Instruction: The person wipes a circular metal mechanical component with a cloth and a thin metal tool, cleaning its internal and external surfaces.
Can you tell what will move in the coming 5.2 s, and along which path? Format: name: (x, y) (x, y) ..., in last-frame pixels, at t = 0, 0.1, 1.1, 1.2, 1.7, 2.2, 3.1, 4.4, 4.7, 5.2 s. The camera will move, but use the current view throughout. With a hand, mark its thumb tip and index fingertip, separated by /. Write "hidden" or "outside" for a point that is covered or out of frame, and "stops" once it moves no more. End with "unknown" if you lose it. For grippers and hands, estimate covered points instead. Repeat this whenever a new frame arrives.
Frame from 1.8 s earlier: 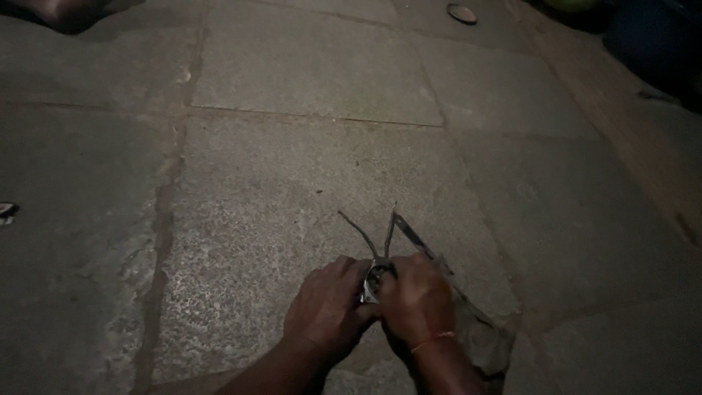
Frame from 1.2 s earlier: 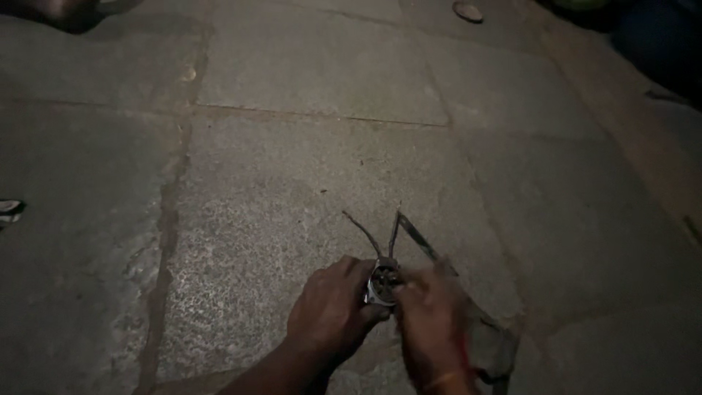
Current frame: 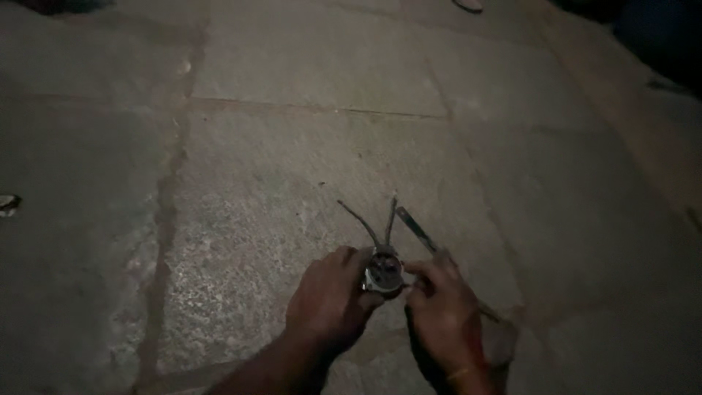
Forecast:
dirty grey cloth: (494, 336) (494, 336) (452, 316) (469, 320) (542, 334) stops
thin flat metal blade: (422, 236) (422, 236) (422, 236) (422, 236) (427, 238) (474, 251) (413, 263) (411, 249) stops
right hand: (411, 290)/(408, 264) (403, 297)/(391, 270) (457, 321)/(460, 297) (495, 317)/(494, 301) (436, 265)/(449, 251) (446, 260)/(446, 271) (393, 268)/(389, 266) (401, 265)/(391, 265) stops

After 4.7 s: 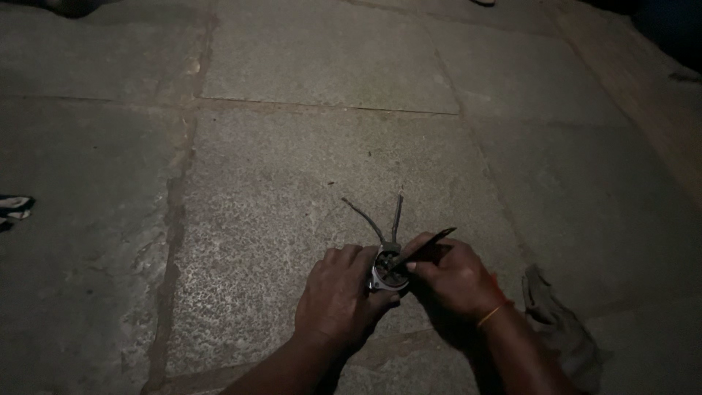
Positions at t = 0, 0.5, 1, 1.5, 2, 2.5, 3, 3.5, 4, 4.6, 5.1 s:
thin flat metal blade: (423, 247) (426, 244) (425, 244) (422, 245) (438, 246) (439, 261) (432, 263) (455, 258) (436, 257) (431, 258) (448, 277)
right hand: (411, 265)/(404, 263) (414, 261)/(406, 262) (410, 261)/(409, 266) (408, 264)/(399, 257) (411, 259)/(417, 266) (414, 266)/(420, 279) (410, 269)/(412, 285) (427, 260)/(438, 287) (407, 260)/(410, 269) (409, 261)/(413, 262) (438, 289)/(465, 281)

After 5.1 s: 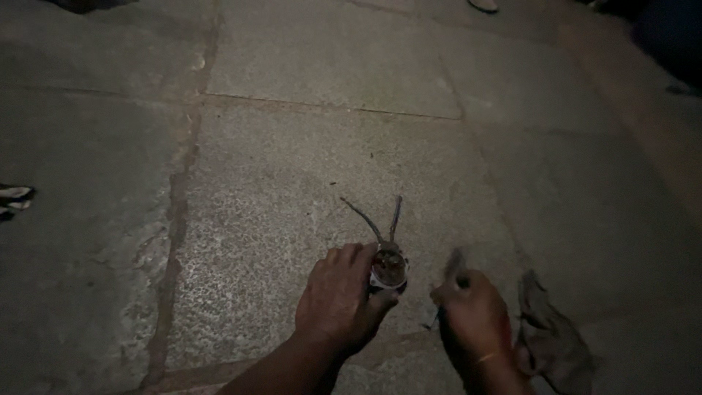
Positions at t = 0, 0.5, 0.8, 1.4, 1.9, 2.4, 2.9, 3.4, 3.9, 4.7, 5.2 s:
circular metal component with wires: (388, 269) (386, 263) (386, 264) (384, 262) (388, 264) (386, 264) (384, 263) (387, 255) (385, 257) (385, 258) (390, 254)
thin flat metal blade: (450, 279) (456, 259) (456, 259) (456, 259) (456, 259) (456, 259) (456, 259) (456, 259) (456, 259) (456, 259) (458, 274)
left hand: (394, 299)/(375, 244) (395, 288)/(373, 241) (396, 288)/(374, 246) (393, 287)/(374, 243) (392, 289)/(382, 259) (392, 291)/(381, 260) (397, 285)/(380, 257) (382, 282)/(376, 254) (376, 284)/(378, 252) (378, 282)/(374, 252) (396, 292)/(382, 237)
right hand: (438, 291)/(465, 284) (399, 286)/(391, 264) (394, 283)/(392, 267) (397, 284)/(389, 265) (394, 281)/(386, 268) (396, 282)/(397, 278) (393, 284)/(400, 279) (387, 279)/(397, 261) (384, 283)/(393, 271) (382, 279)/(393, 264) (426, 285)/(458, 287)

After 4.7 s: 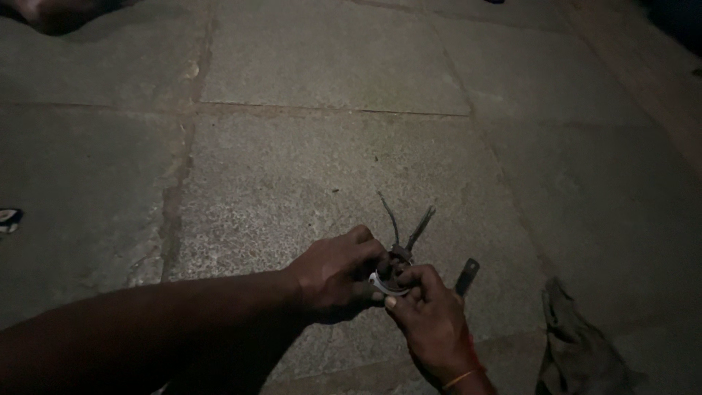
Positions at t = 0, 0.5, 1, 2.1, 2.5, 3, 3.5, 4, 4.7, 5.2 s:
thin flat metal blade: (466, 280) (472, 291) (455, 329) (449, 292) (447, 293) (445, 294) (447, 297) (494, 325) (476, 323) (481, 320)
left hand: (384, 302)/(378, 267) (403, 314)/(386, 251) (398, 323)/(381, 260) (400, 321)/(376, 266) (401, 324)/(375, 267) (402, 322)/(375, 267) (403, 322)/(373, 268) (361, 217)/(339, 203) (406, 293)/(366, 236) (406, 323)/(382, 255)
right hand: (388, 297)/(400, 280) (437, 300)/(472, 300) (450, 319)/(462, 322) (436, 282)/(433, 276) (438, 279)/(434, 280) (433, 284)/(429, 279) (431, 286)/(428, 280) (498, 303)/(489, 296) (456, 309)/(466, 324) (470, 301)/(454, 307)

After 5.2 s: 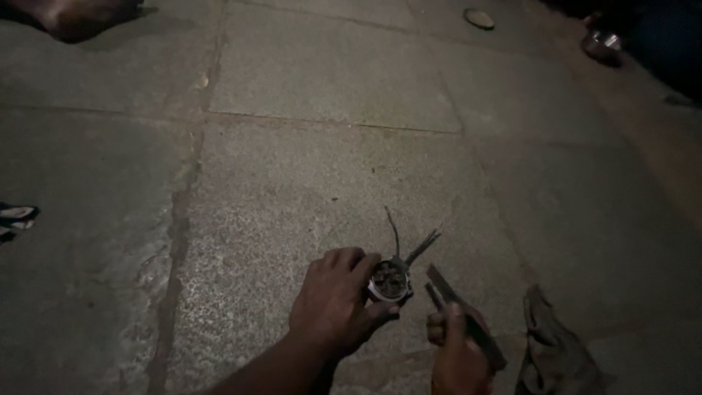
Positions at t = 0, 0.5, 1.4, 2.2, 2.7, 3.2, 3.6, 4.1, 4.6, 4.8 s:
thin flat metal blade: (466, 317) (432, 308) (431, 304) (431, 303) (425, 294) (432, 287) (433, 288) (448, 296) (461, 287) (449, 276)
left hand: (398, 316)/(377, 256) (397, 319)/(378, 259) (398, 320)/(378, 262) (399, 315)/(376, 259) (403, 301)/(375, 266) (398, 311)/(376, 263) (398, 308)/(375, 267) (396, 313)/(371, 260) (390, 306)/(369, 270) (391, 309)/(379, 265)
right hand: (457, 302)/(442, 309) (421, 302)/(417, 298) (421, 299)/(412, 300) (419, 295)/(410, 298) (412, 282)/(404, 286) (418, 279)/(408, 288) (419, 275)/(409, 294) (436, 289)/(422, 316) (443, 284)/(440, 297) (435, 271)/(433, 266)

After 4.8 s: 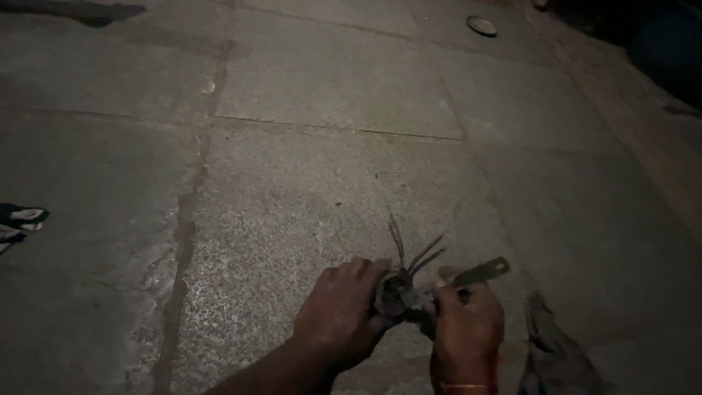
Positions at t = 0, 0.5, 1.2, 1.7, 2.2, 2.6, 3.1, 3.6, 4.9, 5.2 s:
thin flat metal blade: (455, 282) (430, 260) (406, 246) (463, 263) (431, 258) (421, 267) (445, 294) (430, 316) (429, 308) (440, 308)
left hand: (397, 314)/(385, 270) (397, 312)/(393, 266) (394, 321)/(386, 271) (396, 320)/(382, 269) (397, 320)/(377, 272) (391, 319)/(375, 286) (397, 319)/(377, 275) stops
right hand: (441, 277)/(439, 272) (415, 264)/(417, 265) (395, 258)/(404, 258) (442, 261)/(446, 272) (407, 274)/(422, 276) (411, 268)/(425, 270) (412, 285)/(418, 280) (408, 303)/(406, 304) (405, 304)/(413, 305) (412, 297)/(417, 299)

